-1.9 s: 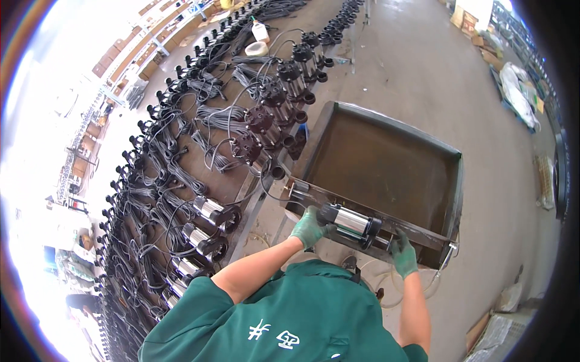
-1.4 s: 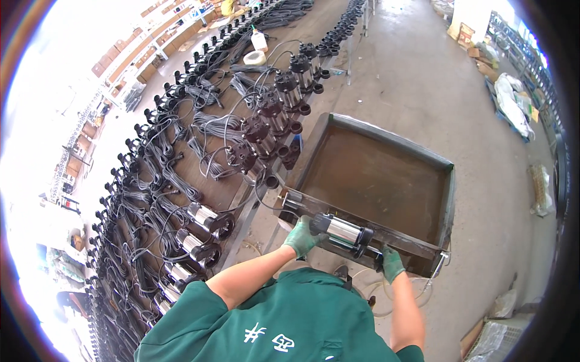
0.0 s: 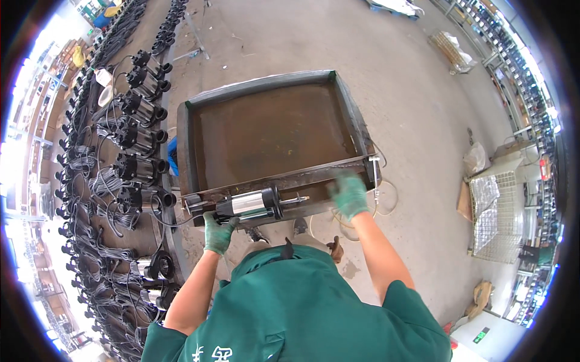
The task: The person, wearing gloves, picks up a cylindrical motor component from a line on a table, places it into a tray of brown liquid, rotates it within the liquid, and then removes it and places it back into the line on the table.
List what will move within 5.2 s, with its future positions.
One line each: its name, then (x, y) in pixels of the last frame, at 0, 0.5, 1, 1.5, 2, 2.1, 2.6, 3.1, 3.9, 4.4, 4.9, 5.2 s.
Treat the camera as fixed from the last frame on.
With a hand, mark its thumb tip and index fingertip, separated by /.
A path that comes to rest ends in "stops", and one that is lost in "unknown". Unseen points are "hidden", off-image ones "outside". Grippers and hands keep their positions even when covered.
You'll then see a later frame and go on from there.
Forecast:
silver and black cylindrical pump motor: (248, 205) (249, 204) (250, 205) (251, 206) (251, 206) (250, 205) (250, 205) (261, 202) stops
metal T-handle test fitting: (195, 205) (195, 205) (195, 205) (195, 205) (195, 205) (195, 205) (195, 205) (195, 205) (208, 201) (208, 211) (217, 211) (222, 210)
air nozzle with hose: (376, 171) (379, 154) (326, 212) (320, 216) (319, 217) (319, 216) (379, 166) (378, 168) (375, 172) stops
left hand: (240, 218)/(221, 210) (241, 218)/(221, 210) (236, 215)/(217, 211) (236, 215)/(219, 214) (236, 214)/(218, 213) (235, 214)/(218, 213) (236, 213)/(219, 210) (219, 213)/(212, 211) (202, 207)/(202, 202) (200, 211)/(200, 210) (212, 213)/(214, 211) (212, 215)/(216, 205)
right hand: (337, 186)/(339, 174) (373, 153)/(383, 152) (318, 188)/(315, 192) (315, 191)/(310, 195) (315, 190)/(309, 193) (314, 190)/(309, 193) (380, 169)/(382, 163) (365, 151)/(370, 144) (263, 182)/(267, 179) unknown

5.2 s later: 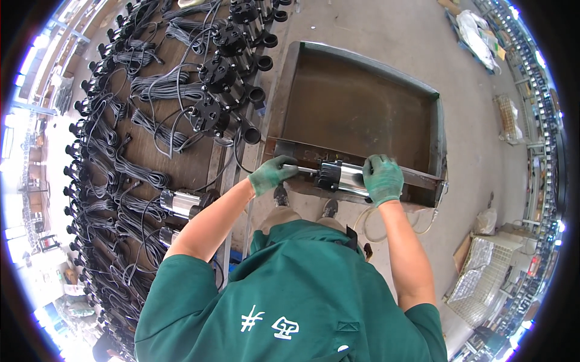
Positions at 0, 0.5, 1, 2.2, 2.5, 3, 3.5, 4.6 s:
silver and black cylindrical pump motor: (352, 178) (351, 178) (351, 179) (340, 176) stops
left hand: (291, 171)/(295, 161) (293, 165)/(299, 160) (293, 165)/(296, 159) (286, 173)/(276, 165) (287, 167)/(286, 172) (286, 175)/(281, 172) (294, 158)/(292, 172) (258, 164)/(257, 152)
right hand: (369, 161)/(372, 161) (368, 162)/(373, 163) (368, 164)/(372, 165) (361, 167)/(365, 169) (361, 167)/(366, 169) (362, 169)/(367, 171) (361, 171)/(366, 171) (432, 206)/(436, 208)

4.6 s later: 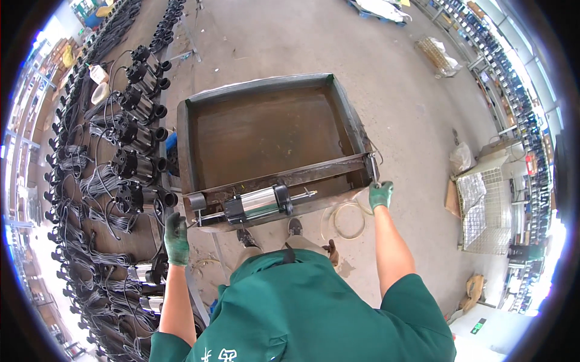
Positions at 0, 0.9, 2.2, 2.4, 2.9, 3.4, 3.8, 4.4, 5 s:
silver and black cylindrical pump motor: (259, 204) (259, 204) (259, 203) (257, 204) (247, 202) (252, 201) (252, 201) (250, 207) (277, 150)
metal T-handle test fitting: (209, 217) (209, 217) (209, 217) (209, 217) (209, 217) (209, 217) (209, 217) (209, 217) (231, 163)
air nozzle with hose: (375, 172) (196, 237) (195, 234) (196, 235) (187, 235) (361, 191) (373, 168) (376, 161) (376, 161)
left hand: (183, 222)/(179, 214) (171, 217)/(183, 219) (194, 210)/(201, 221) (194, 210)/(202, 220) (180, 211)/(186, 215) (268, 193)/(273, 186) (200, 218)/(198, 213) (206, 255)/(195, 251) (180, 200)/(180, 195)
right hand: (373, 180)/(379, 179) (256, 210)/(255, 198) (269, 184)/(268, 183) (269, 185)/(268, 184) (266, 199)/(261, 192) (373, 215)/(376, 206) (377, 184)/(378, 183) (287, 196)/(281, 183) (312, 133)/(314, 132)

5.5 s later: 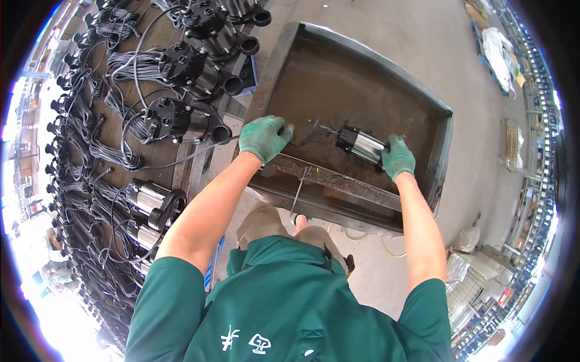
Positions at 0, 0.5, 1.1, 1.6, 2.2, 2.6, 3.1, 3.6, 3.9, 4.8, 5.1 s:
silver and black cylindrical pump motor: (367, 147) (350, 137) stops
metal T-handle test fitting: (324, 129) (310, 122) stops
left hand: (289, 127)/(281, 128) (285, 125)/(276, 130) (279, 123)/(269, 128) stops
right hand: (386, 149)/(390, 139) (373, 142)/(376, 130) (416, 174)/(418, 171) (414, 174)/(415, 172) unknown

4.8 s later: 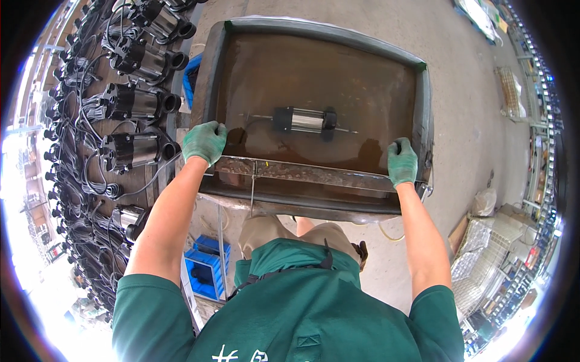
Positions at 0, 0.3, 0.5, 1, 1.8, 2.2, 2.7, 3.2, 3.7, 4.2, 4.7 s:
silver and black cylindrical pump motor: (306, 120) (306, 120) (306, 120) (307, 120) (310, 128) (302, 175) (286, 199) stops
metal T-handle test fitting: (260, 117) (260, 117) (260, 117) (263, 118) (266, 122) (237, 152) (228, 175) (230, 177) (236, 180) stops
left hand: (223, 124)/(217, 132) (225, 125)/(220, 134) (229, 125)/(224, 133) (235, 126)/(228, 136) (195, 122)/(197, 137) (193, 237)/(181, 237) (214, 220)/(200, 204) (214, 183)/(215, 172) (216, 190)/(221, 173) (218, 182)/(222, 171) (220, 185)/(221, 173)
right hand: (395, 144)/(397, 142) (396, 141)/(399, 144) (391, 141)/(396, 144) (332, 116)/(340, 110) (354, 121)/(356, 106) (352, 172)/(350, 164) (316, 198)/(318, 189) (313, 196)/(316, 188) (319, 198)/(319, 195) stops

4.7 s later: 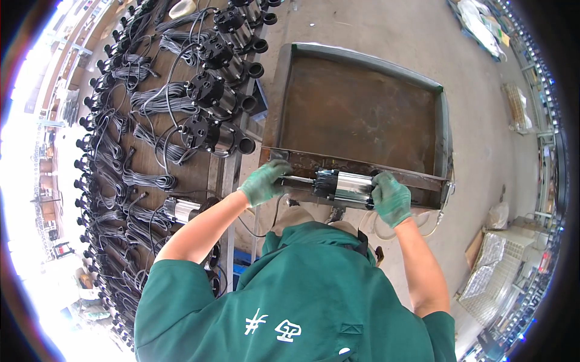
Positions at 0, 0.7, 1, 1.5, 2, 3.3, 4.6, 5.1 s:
silver and black cylindrical pump motor: (353, 188) (352, 187) (352, 187) (352, 187) (349, 187) (343, 182) (338, 181) (343, 185)
metal T-handle test fitting: hidden hidden hidden hidden (391, 198) (378, 193) (377, 194) (411, 187)
metal T-handle test fitting: (298, 179) (298, 179) (286, 172) (267, 160) (282, 159) stops
left hand: (290, 179)/(291, 169) (291, 171)/(292, 166) (275, 161)/(279, 165) (257, 158)/(257, 154) (270, 170)/(269, 161) (320, 194)/(310, 172) (271, 197)/(264, 192) (289, 184)/(290, 193)
right hand: (378, 188)/(377, 183) (379, 187)/(377, 182) (378, 187)/(376, 182) (375, 187)/(375, 183) (396, 175)/(396, 170) (388, 193)/(385, 187) (384, 201)/(378, 188) (415, 193)/(416, 188)

